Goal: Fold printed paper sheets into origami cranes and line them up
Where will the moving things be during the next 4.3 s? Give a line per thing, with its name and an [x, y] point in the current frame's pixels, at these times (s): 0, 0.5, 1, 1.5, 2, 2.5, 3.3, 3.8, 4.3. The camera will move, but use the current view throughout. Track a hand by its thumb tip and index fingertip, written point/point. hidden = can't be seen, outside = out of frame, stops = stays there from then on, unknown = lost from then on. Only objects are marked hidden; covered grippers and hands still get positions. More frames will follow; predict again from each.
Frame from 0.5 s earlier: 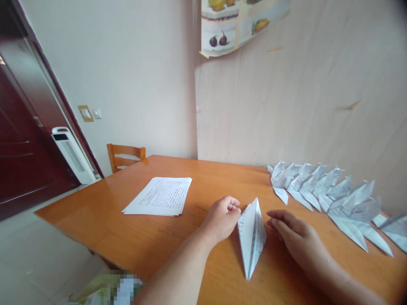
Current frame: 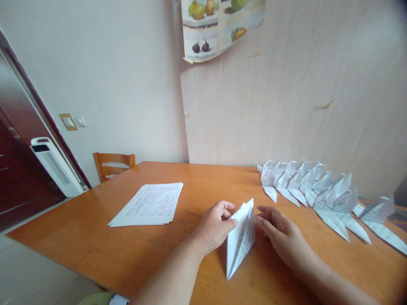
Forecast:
partly folded paper crane: [240, 236] [242, 227] [244, 230] [244, 235] [241, 235] [237, 243] [247, 240] [247, 241] [243, 240]
left hand: [237, 223]/[236, 210] [239, 214]/[233, 201] [244, 217]/[240, 219] [241, 221]/[240, 216] [236, 222]/[236, 213] [236, 226]/[241, 223] [237, 236]/[246, 232] [236, 237]/[243, 237] [236, 238]/[242, 244]
right hand: [256, 217]/[255, 209] [252, 221]/[242, 213] [253, 221]/[248, 222] [253, 220]/[246, 223] [254, 217]/[247, 213] [259, 216]/[254, 210] [260, 226]/[258, 229] [265, 231]/[262, 236] [252, 240]/[239, 222]

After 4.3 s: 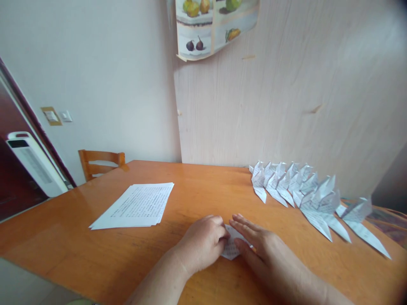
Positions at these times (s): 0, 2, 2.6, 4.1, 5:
partly folded paper crane: [231, 242] [230, 250] [221, 243] [233, 242] [236, 242]
left hand: [225, 240]/[231, 246] [263, 294]/[226, 230] [228, 263]/[211, 226] [223, 248]/[232, 238] [220, 249]/[233, 238]
right hand: [239, 242]/[228, 224] [240, 267]/[229, 234] [230, 273]/[231, 233] [245, 283]/[242, 229] [258, 257]/[246, 247]

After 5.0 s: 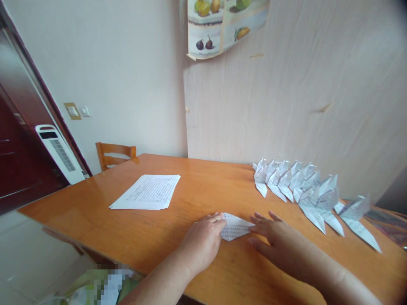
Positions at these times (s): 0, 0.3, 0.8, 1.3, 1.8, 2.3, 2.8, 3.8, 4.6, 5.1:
partly folded paper crane: [233, 226] [230, 226] [227, 228] stops
left hand: [219, 231]/[231, 224] [219, 231]/[231, 222] [216, 237]/[229, 230] [219, 238]/[224, 235] [220, 237]/[224, 237] [221, 236]/[224, 238] [222, 233]/[224, 240] [217, 230]/[216, 234] stops
right hand: [252, 240]/[242, 232] [245, 232]/[233, 230] [242, 240]/[237, 243] [239, 240]/[235, 241] [237, 240]/[235, 242] [236, 234]/[235, 242] [233, 238]/[230, 243] [234, 231]/[233, 239] [234, 230]/[235, 234] [234, 229]/[235, 234]

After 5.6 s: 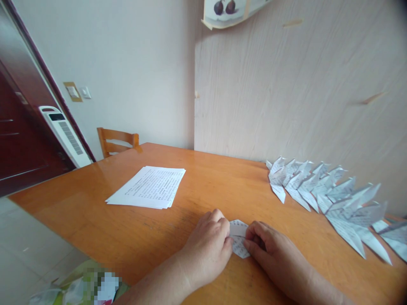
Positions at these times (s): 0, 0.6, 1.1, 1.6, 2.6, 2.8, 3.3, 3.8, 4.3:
partly folded paper crane: [238, 237] [240, 238] [245, 239] [248, 238] [237, 237] [237, 236] [235, 235] stops
left hand: [227, 239]/[229, 243] [229, 240]/[246, 244] [230, 240]/[245, 242] [229, 239]/[245, 242] [221, 236]/[232, 236] [230, 238]/[232, 235] [231, 241]/[231, 232] [224, 240]/[230, 234] [220, 241]/[229, 234]
right hand: [248, 242]/[250, 248] [250, 243]/[253, 248] [257, 244]/[263, 246] [273, 245]/[277, 248] [246, 242]/[249, 247] [245, 241]/[248, 245] stops

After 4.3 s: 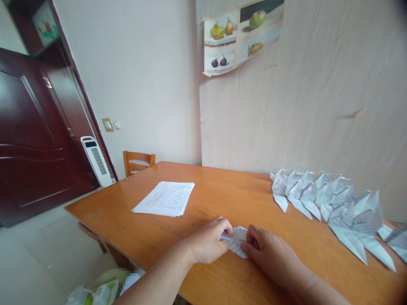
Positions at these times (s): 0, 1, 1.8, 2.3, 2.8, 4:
partly folded paper crane: [237, 241] [240, 241] [244, 244] [245, 255] [239, 253] [238, 250]
left hand: [225, 244]/[232, 237] [231, 250]/[237, 245] [230, 250]/[235, 249] [234, 251]/[237, 243] [243, 259]/[239, 239] [226, 255]/[234, 260]
right hand: [248, 245]/[251, 248] [250, 243]/[251, 249] [253, 237]/[245, 229] [250, 241]/[246, 231] [249, 244]/[246, 238] [252, 248]/[245, 253]

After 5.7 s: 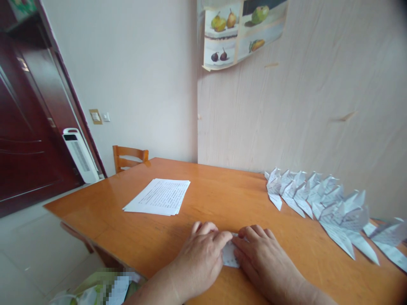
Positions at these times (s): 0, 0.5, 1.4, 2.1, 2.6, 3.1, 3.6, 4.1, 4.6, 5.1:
left hand: [218, 254]/[233, 245] [214, 258]/[226, 234] [221, 266]/[238, 251] [225, 261]/[236, 252] [226, 263]/[231, 260] [228, 258]/[227, 263] [224, 253]/[223, 259] [228, 263]/[227, 262] [230, 259]/[226, 261] [227, 261]/[227, 261]
right hand: [239, 250]/[234, 250] [241, 252]/[232, 248] [239, 252]/[232, 246] [250, 260]/[238, 254] [245, 259]/[239, 265] [242, 254]/[242, 267] [240, 248]/[243, 259] [240, 255]/[240, 265] [240, 250]/[241, 259] [241, 253]/[239, 262]

